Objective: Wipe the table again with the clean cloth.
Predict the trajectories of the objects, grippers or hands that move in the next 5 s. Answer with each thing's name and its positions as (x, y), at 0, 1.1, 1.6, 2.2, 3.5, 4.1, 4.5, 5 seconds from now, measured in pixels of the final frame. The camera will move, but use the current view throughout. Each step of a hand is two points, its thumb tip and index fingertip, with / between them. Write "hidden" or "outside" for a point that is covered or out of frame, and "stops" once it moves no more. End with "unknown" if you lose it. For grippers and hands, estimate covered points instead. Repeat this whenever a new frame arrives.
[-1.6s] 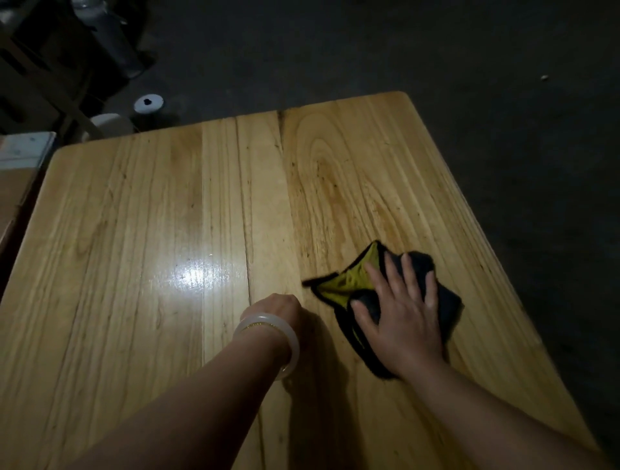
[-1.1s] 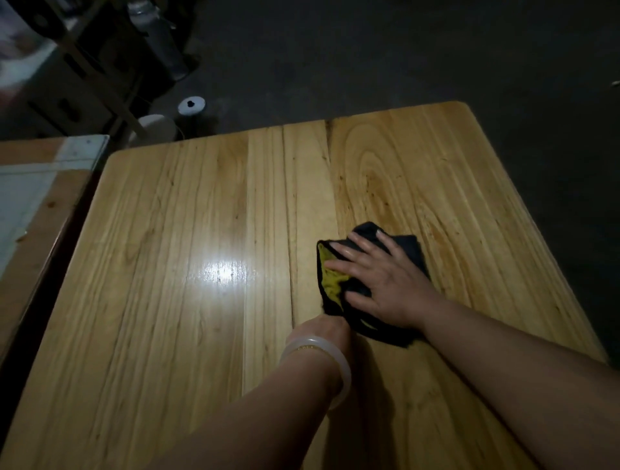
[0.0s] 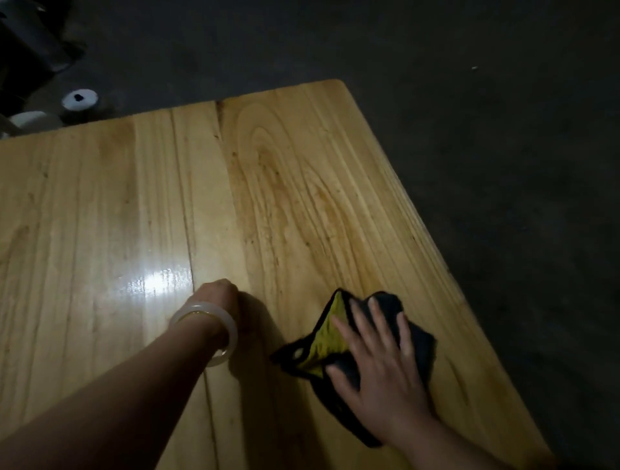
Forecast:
dark gray and yellow cloth: (360, 360) (426, 375) (381, 447) (486, 420) outside outside outside outside
left hand: (242, 315)/(236, 309) (249, 322)/(233, 311) (293, 361)/(284, 362) (301, 381)/(292, 373) outside outside/(347, 445) outside outside
right hand: (328, 363)/(333, 315) (392, 360)/(420, 320) outside/(342, 411) (475, 414)/(486, 362) outside outside/(344, 442) outside outside

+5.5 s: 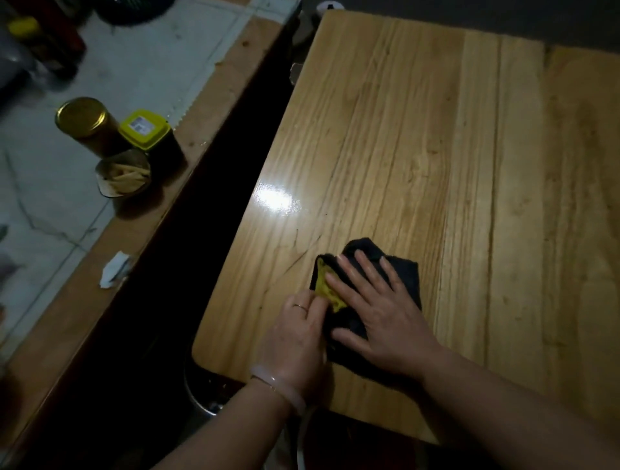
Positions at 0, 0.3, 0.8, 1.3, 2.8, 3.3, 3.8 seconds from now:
dark gray and yellow cloth: (368, 308) (388, 372) (284, 349) (248, 283) (317, 272) (316, 304) (314, 313)
left hand: (326, 328)/(330, 309) (352, 391)/(358, 365) (257, 366)/(249, 354) (210, 287)/(213, 279) (297, 271)/(306, 234) (305, 312)/(294, 275) (291, 326)/(261, 288)
right hand: (330, 327)/(330, 272) (365, 427)/(349, 347) (265, 401)/(247, 336) (219, 309)/(207, 267) (324, 269)/(325, 227) (335, 304)/(364, 243) (333, 317)/(352, 293)

